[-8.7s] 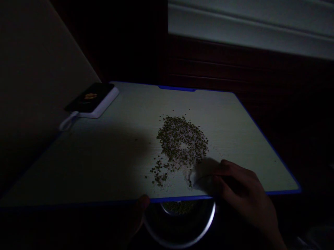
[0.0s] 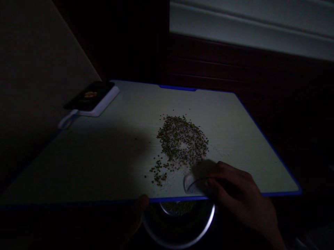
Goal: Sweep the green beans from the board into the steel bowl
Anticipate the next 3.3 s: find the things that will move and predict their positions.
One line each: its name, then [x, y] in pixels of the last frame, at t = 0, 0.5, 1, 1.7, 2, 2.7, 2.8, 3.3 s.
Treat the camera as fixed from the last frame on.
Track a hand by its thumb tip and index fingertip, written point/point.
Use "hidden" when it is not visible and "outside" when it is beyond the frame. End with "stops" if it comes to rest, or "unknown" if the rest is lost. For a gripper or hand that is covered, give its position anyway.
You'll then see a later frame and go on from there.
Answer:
clear plastic scraper: [196, 178] [205, 168] [205, 166] [208, 160] [217, 156] [224, 161] [226, 150] [214, 154]
right hand: [211, 184]/[208, 185] [221, 170]/[218, 171] [220, 167]/[215, 168] [224, 160]/[216, 160] [231, 154]/[226, 158] [230, 155]/[231, 147] [227, 157]/[227, 150] [223, 162]/[221, 154]

